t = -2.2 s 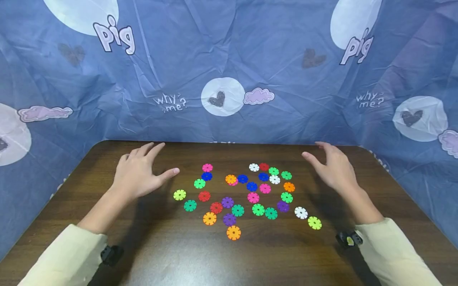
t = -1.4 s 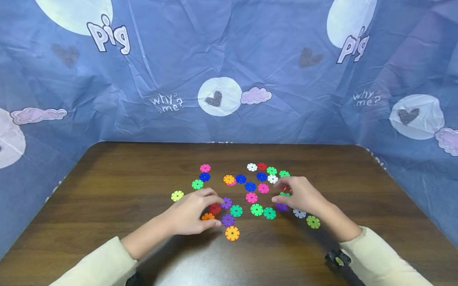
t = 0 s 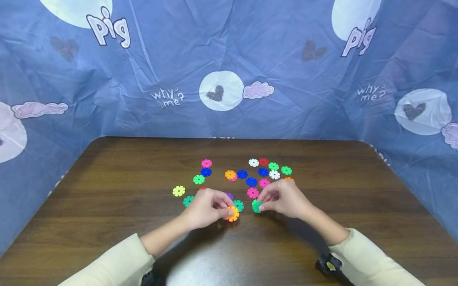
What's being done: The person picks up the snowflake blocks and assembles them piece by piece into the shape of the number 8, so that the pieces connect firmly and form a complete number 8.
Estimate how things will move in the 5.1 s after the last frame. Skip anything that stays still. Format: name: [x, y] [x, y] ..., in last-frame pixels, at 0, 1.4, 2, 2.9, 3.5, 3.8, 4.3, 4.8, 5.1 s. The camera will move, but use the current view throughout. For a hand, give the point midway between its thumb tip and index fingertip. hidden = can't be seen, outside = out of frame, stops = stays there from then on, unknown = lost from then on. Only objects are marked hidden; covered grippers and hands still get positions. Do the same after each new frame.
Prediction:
orange snowflake block: [232, 214] [232, 201] [232, 192] [237, 209] [233, 208] [229, 204] [227, 205] stops
dark green snowflake block: [258, 206] [242, 197] [241, 190] [242, 200] [236, 196] [232, 193] stops
light green snowflake block: [257, 206] [257, 206] [257, 206] [257, 206] [257, 206] [257, 206] [258, 206] [255, 203] [247, 190]
left hand: [231, 209] [231, 195] [230, 186] [234, 202] [230, 201] [227, 198] [224, 199] stops
right hand: [255, 204] [239, 197] [240, 190] [240, 194] [245, 190] [253, 196] [255, 203] [252, 198] [244, 186]

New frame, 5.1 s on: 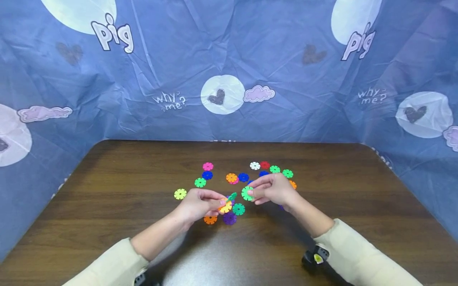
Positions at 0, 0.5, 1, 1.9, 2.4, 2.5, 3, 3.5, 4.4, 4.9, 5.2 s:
orange snowflake block: [225, 207] [226, 207] [224, 210] [226, 202] [231, 209] [234, 213] [236, 223] [232, 224] [219, 218] stops
dark green snowflake block: [233, 197] [234, 199] [232, 203] [231, 193] [236, 201] [236, 204] [236, 214] [232, 213] [219, 209] stops
light green snowflake block: [248, 193] [245, 193] [242, 197] [237, 187] [240, 192] [239, 197] [235, 204] [232, 203] [218, 199] stops
left hand: [224, 199] [225, 198] [223, 201] [223, 194] [228, 200] [228, 200] [230, 196] [230, 197] [216, 192] stops
right hand: [245, 189] [242, 188] [240, 192] [235, 181] [239, 187] [239, 191] [235, 196] [232, 196] [235, 202] [237, 209] [235, 208]

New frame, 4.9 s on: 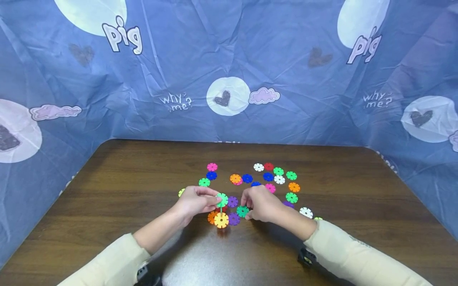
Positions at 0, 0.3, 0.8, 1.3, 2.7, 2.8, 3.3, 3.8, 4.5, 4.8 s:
orange snowflake block: [221, 220] [222, 220] [222, 220] [223, 220] [218, 216] [218, 216] [225, 220] [218, 213] [213, 212] [211, 214]
dark green snowflake block: [221, 210] [222, 210] [222, 210] [224, 209] [221, 206] [221, 205] [224, 210] [217, 204] [212, 203] [211, 205]
light green snowflake block: [221, 200] [222, 200] [222, 200] [224, 199] [224, 195] [224, 196] [225, 200] [216, 194] [212, 193] [212, 194]
dark green snowflake block: [243, 211] [243, 211] [239, 201] [235, 193] [231, 191] [230, 191] [230, 192] [222, 186] stops
purple snowflake block: [234, 219] [234, 219] [234, 219] [234, 219] [234, 219] [234, 219] [234, 219] [234, 219] [235, 218] [234, 203]
left hand: [219, 194] [219, 194] [220, 195] [222, 194] [223, 190] [223, 190] [223, 194] [215, 188] [211, 187] [212, 188]
right hand: [240, 210] [239, 209] [236, 197] [234, 190] [229, 187] [229, 188] [228, 190] [229, 192] [232, 215] [232, 198]

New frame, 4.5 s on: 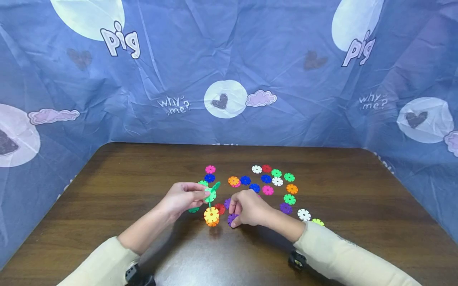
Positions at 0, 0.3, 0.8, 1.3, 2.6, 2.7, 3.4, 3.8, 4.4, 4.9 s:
orange snowflake block: [211, 214] [209, 216] [208, 218] [209, 221] [241, 230] [241, 232] [239, 235] [238, 233] [237, 234] [237, 237]
dark green snowflake block: [210, 205] [209, 207] [209, 208] [211, 210] [234, 222] [234, 224] [231, 228] stops
light green snowflake block: [210, 195] [210, 196] [211, 198] [214, 201] [226, 214] [226, 216] [223, 220] stops
dark green snowflake block: [215, 188] [217, 189] [219, 191] [222, 194] [227, 202] [227, 204] [224, 208] stops
purple snowflake block: [233, 220] [231, 205] [233, 187] [231, 190] [228, 194] [227, 196] stops
pink snowflake block: hidden hidden [255, 200] [255, 200] [255, 200] [255, 200] [255, 200] [255, 200] [256, 200] [243, 196]
left hand: [209, 189] [210, 190] [211, 192] [214, 194] [219, 196] [219, 195] [222, 195] stops
right hand: [230, 217] [230, 200] [232, 182] [229, 186] [228, 189] [228, 190] [229, 190] [248, 187] [251, 199] [242, 193]

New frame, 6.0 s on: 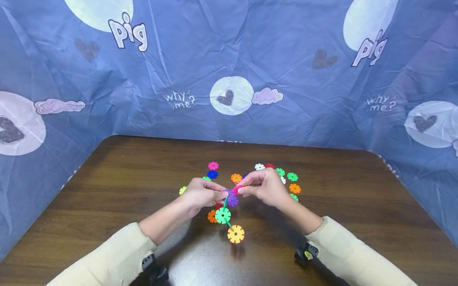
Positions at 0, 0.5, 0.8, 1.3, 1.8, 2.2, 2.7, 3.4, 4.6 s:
orange snowflake block: [235, 234] [240, 234] [245, 235] [256, 240] [253, 238] [254, 232] [251, 233] [246, 232] [237, 242]
dark green snowflake block: [229, 225] [233, 225] [237, 227] [246, 234] [243, 232] [243, 227] [241, 228] [238, 225] [232, 231]
light green snowflake block: [223, 215] [226, 217] [229, 219] [236, 228] [233, 227] [234, 222] [232, 222] [229, 218] [227, 221]
dark green snowflake block: [225, 203] [228, 205] [230, 207] [234, 215] [231, 215] [232, 210] [230, 210] [230, 206] [231, 210]
purple snowflake block: [230, 195] [231, 197] [232, 198] [233, 206] [231, 204] [231, 201] [229, 201] [230, 196] [236, 202]
pink snowflake block: [237, 191] [236, 191] [238, 191] [238, 197] [235, 196] [234, 191] [234, 192] [237, 188] [244, 197]
purple snowflake block: [288, 209] [288, 209] [288, 209] [288, 209] [288, 209] [288, 209] [288, 209] [263, 187] [255, 194]
left hand: [226, 190] [227, 191] [228, 193] [231, 199] [227, 199] [227, 195] [226, 196] [229, 191] [236, 195]
right hand: [235, 186] [234, 187] [236, 187] [236, 194] [255, 188] [281, 200] [281, 206] [260, 183] [249, 188]

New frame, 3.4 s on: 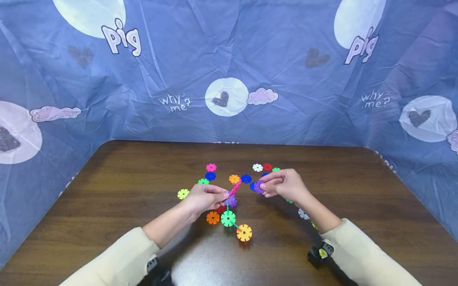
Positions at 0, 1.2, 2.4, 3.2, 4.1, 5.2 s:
orange snowflake block: [244, 233] [235, 242] [273, 231] [281, 228] stops
dark green snowflake block: [236, 226] [231, 232] [263, 229] [273, 231] stops
light green snowflake block: [228, 218] [226, 221] [254, 227] [263, 234] stops
dark green snowflake block: [228, 207] [229, 210] [248, 217] [253, 225] stops
purple snowflake block: [228, 197] [234, 202] [244, 209] [246, 221] stops
pink snowflake block: [234, 189] [241, 198] [246, 198] [244, 209] stops
purple snowflake block: [260, 187] [251, 194] [247, 188] [243, 200] stops
yellow-green snowflake block: [315, 225] [315, 225] [315, 225] [315, 225] [315, 225] [297, 209]
white snowflake block: [303, 214] [303, 214] [303, 214] [303, 214] [303, 214] [288, 199]
light green snowflake block: [290, 200] [290, 200] [290, 200] [290, 200] [290, 200] [283, 189]
left hand: [227, 192] [233, 196] [240, 202] [239, 195] stops
right hand: [257, 183] [247, 189] [246, 184] [240, 193] [295, 196] [292, 205]

